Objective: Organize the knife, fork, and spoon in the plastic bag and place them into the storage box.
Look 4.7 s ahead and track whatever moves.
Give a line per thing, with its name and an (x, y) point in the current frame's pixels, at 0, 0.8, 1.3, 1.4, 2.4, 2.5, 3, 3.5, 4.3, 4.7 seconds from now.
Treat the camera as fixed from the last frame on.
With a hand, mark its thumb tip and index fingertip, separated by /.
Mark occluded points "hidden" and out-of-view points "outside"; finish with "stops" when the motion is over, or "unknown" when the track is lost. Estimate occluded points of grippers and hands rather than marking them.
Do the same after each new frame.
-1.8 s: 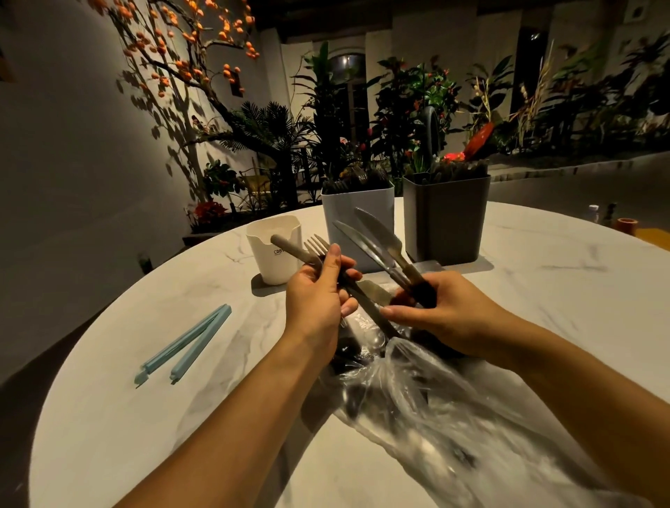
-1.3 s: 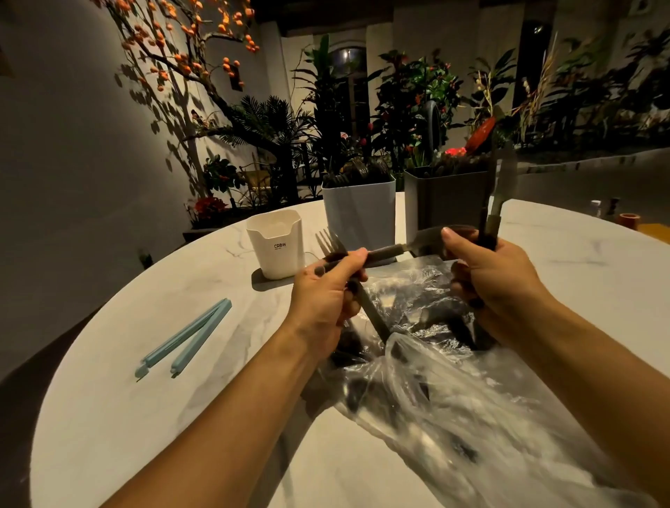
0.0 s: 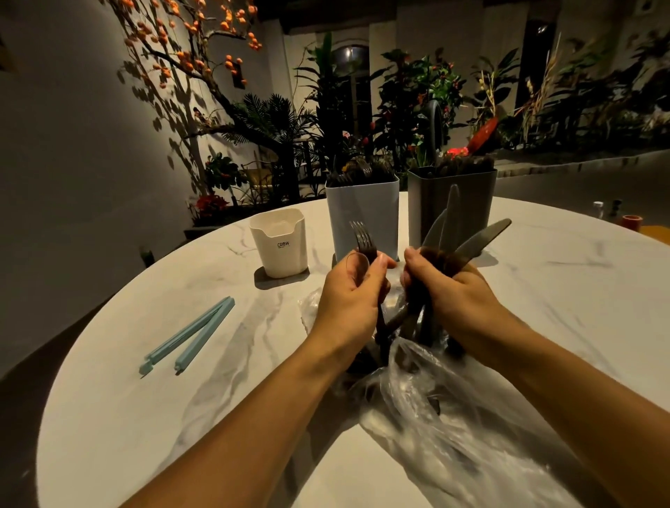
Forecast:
bunch of dark plastic knives: (440, 262) (447, 209) (462, 168) (466, 147) hidden hidden hidden hidden hidden hidden
dark plastic fork: (373, 288) (402, 261) (416, 215) (420, 194) (403, 165) (405, 165) (391, 153) (365, 133) hidden hidden
small clear plastic spoon: (356, 270) (402, 230) (423, 185) (426, 163) (406, 125) (406, 128) (389, 133) (335, 104) (322, 117) (298, 124)
left hand: (383, 255)/(396, 256) (442, 237)/(454, 232) (463, 191)/(466, 193) (462, 170)/(462, 172) (414, 132)/(417, 145) (413, 135)/(417, 148) (407, 141)/(416, 153) (366, 116)/(371, 122) (334, 142)/(340, 134) (285, 83)/(330, 139)
right hand: (405, 250)/(396, 274) (417, 179)/(416, 204) (444, 154)/(442, 156) (450, 136)/(449, 139) (428, 127)/(437, 130) (433, 121)/(434, 127) (394, 111)/(390, 127) (361, 85)/(357, 90) (366, 118)/(363, 119) (302, 113)/(294, 116)

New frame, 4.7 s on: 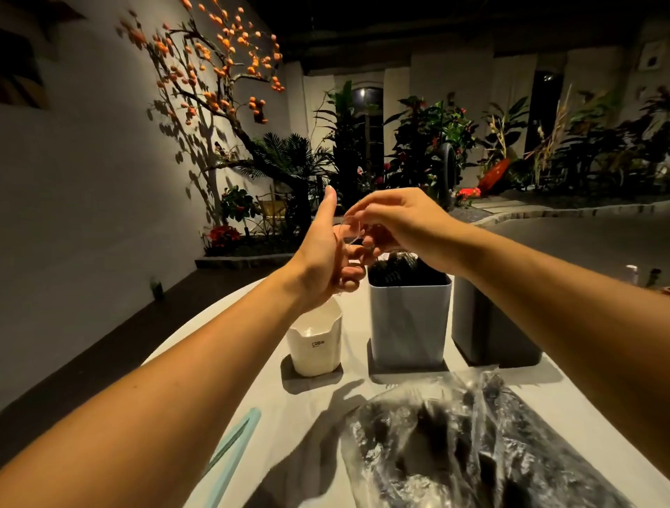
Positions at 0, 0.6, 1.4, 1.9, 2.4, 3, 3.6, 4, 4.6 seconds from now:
clear plastic bag: (471, 450) (471, 450) (471, 450) (471, 450) outside (519, 458) (487, 455) (492, 464) (492, 466)
small clear plastic spoon: (348, 230) (299, 299) hidden hidden hidden hidden hidden hidden hidden
left hand: (337, 189)/(381, 246) (274, 251)/(304, 287) (388, 308)/(393, 334) outside outside outside/(590, 462) outside/(534, 420) outside/(530, 420) outside/(529, 455)
right hand: (354, 220)/(345, 223) (300, 294)/(298, 290) (386, 349)/(388, 356) outside outside outside (508, 489)/(526, 449) outside/(545, 507) outside/(545, 491)

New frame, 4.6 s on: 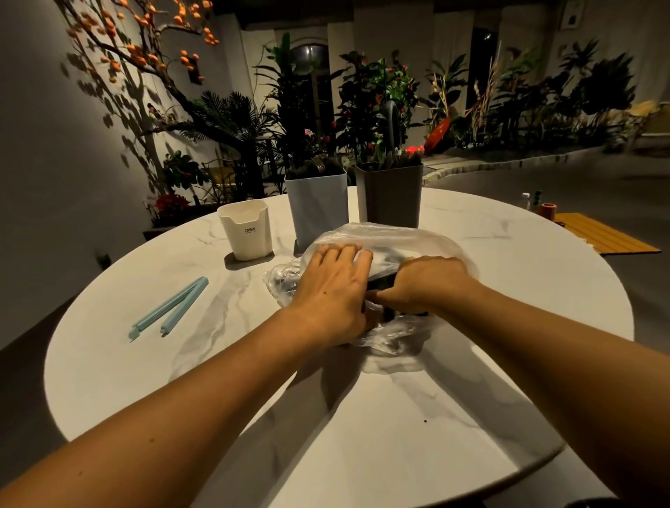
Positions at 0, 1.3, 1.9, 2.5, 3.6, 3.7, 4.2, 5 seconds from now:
clear plastic bag: (377, 293) (381, 296) (371, 289) (386, 322) (371, 325) stops
bunch of dark plastic forks: hidden (387, 281) (447, 305) (479, 275) (358, 246) (358, 245) (358, 249) (379, 247)
pair of dark plastic knives: hidden hidden hidden (456, 258) (343, 255) (343, 255) (339, 259) (334, 250)
left hand: (381, 310)/(372, 247) (371, 297)/(362, 223) (374, 313)/(374, 235) (269, 164)/(322, 203) (353, 234)/(372, 247) (351, 234)/(374, 249) (333, 236)/(361, 243) (314, 223)/(349, 233)
right hand: (364, 288)/(395, 283) (402, 299)/(400, 293) (414, 305)/(415, 325) (453, 273)/(446, 302) (353, 253)/(333, 265) (354, 253)/(336, 269) (355, 259)/(337, 265) (376, 240)/(361, 253)

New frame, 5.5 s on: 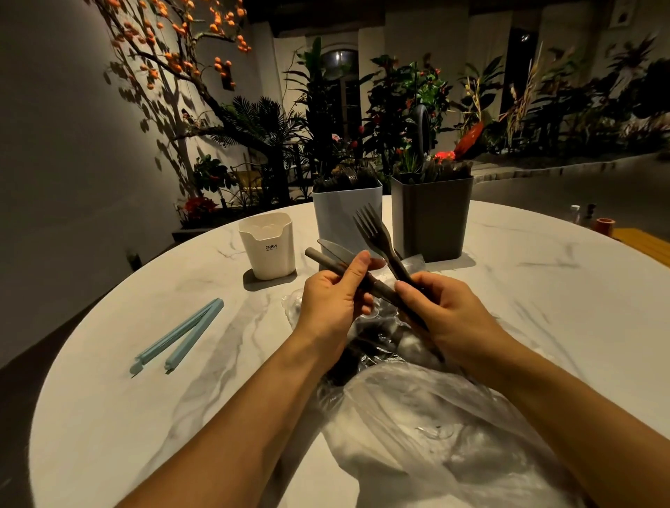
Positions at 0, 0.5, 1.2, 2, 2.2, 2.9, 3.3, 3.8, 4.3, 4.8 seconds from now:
bunch of dark plastic forks: (406, 283) (449, 279) (447, 279) (394, 286) (398, 281) (413, 259) (410, 247) (408, 222) (411, 185) (374, 117)
pair of dark plastic knives: (366, 283) (357, 267) (366, 283) (373, 260) (371, 249) (373, 243) (377, 221) (374, 203) (383, 161) (345, 110)
left hand: (367, 255)/(383, 269) (349, 249)/(366, 255) (373, 288)/(375, 297) (374, 247)/(389, 270) (374, 241)/(390, 264) (381, 227)/(391, 254) (411, 216)/(408, 215) (407, 205)/(404, 208) (412, 165)/(413, 166) (352, 93)/(363, 115)
right hand: (394, 286)/(385, 291) (425, 262)/(414, 279) (429, 254)/(425, 266) (391, 278)/(374, 272) (392, 270)/(373, 270) (406, 260)/(388, 278) (402, 242)/(380, 252) (402, 181)/(393, 174) (411, 149)/(405, 139) (376, 74)/(373, 67)

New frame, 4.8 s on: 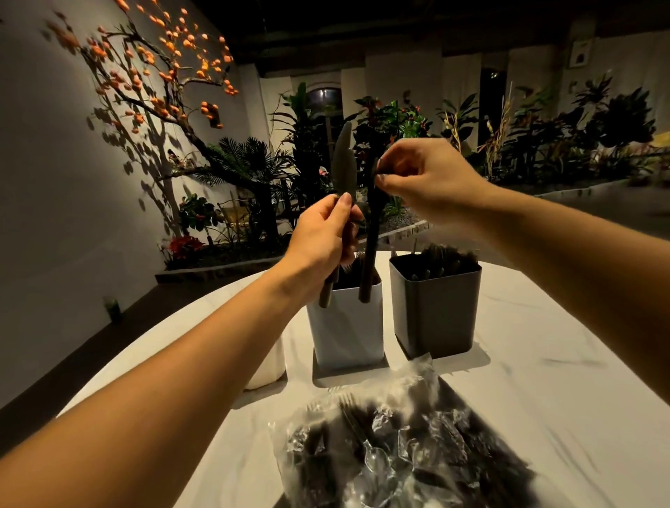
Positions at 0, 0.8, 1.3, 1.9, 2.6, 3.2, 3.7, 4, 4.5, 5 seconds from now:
clear plastic bag: (403, 450) (403, 450) (403, 450) (403, 450) (403, 450) (403, 450) (403, 450) (403, 450) (403, 450) (443, 501)
bunch of dark plastic forks: (373, 230) (464, 237) (503, 211) (495, 253) (379, 239) (359, 224) (352, 271) (352, 271) hidden hidden
pair of dark plastic knives: (338, 215) (391, 216) (424, 207) hidden hidden hidden hidden hidden hidden hidden
left hand: (346, 196)/(358, 221) (396, 207)/(404, 244) (424, 200)/(430, 198) (416, 228)/(423, 216) (390, 234)/(378, 248) (373, 226)/(369, 231) (320, 250)/(350, 236) (312, 266)/(347, 247) (436, 451)/(435, 437) (443, 488)/(441, 498)
right hand: (372, 179)/(368, 172) (399, 184)/(400, 188) (428, 168)/(425, 164) (427, 228)/(428, 229) (370, 197)/(352, 203) (369, 195)/(348, 187) (368, 272)/(354, 260) (392, 258)/(371, 260) (433, 418)/(444, 428) outside

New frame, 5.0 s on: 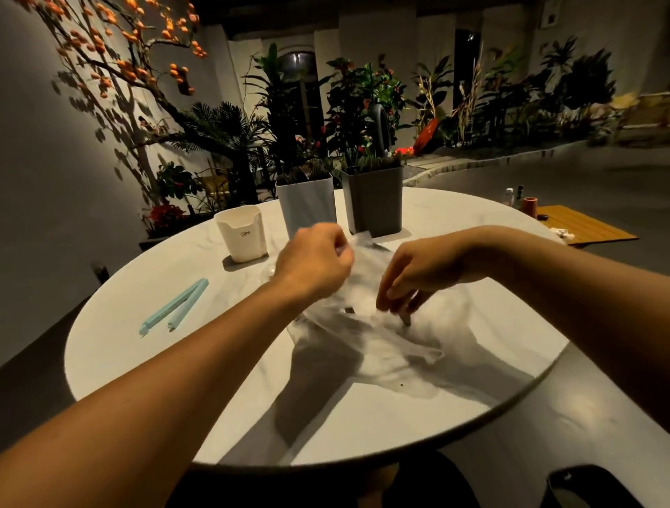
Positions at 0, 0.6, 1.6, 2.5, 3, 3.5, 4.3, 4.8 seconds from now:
clear plastic bag: (377, 319) (372, 286) (351, 298) (357, 302) (363, 301) (355, 302) (364, 320) (350, 301)
bundle of mixed dark plastic cutlery: hidden hidden hidden (362, 278) (384, 278) (413, 289) (406, 294) (361, 181)
left hand: (351, 247)/(351, 252) (344, 306)/(346, 239) (324, 316)/(320, 246) (343, 315)/(329, 250) (318, 260)/(339, 232) (332, 224)/(337, 235) (342, 244)/(357, 262) (234, 124)/(292, 152)
right hand: (393, 293)/(378, 304) (403, 302)/(372, 255) (331, 296)/(352, 260) (368, 300)/(371, 292) (374, 284)/(377, 296) (399, 289)/(399, 316) (383, 301)/(382, 320) (345, 176)/(354, 207)

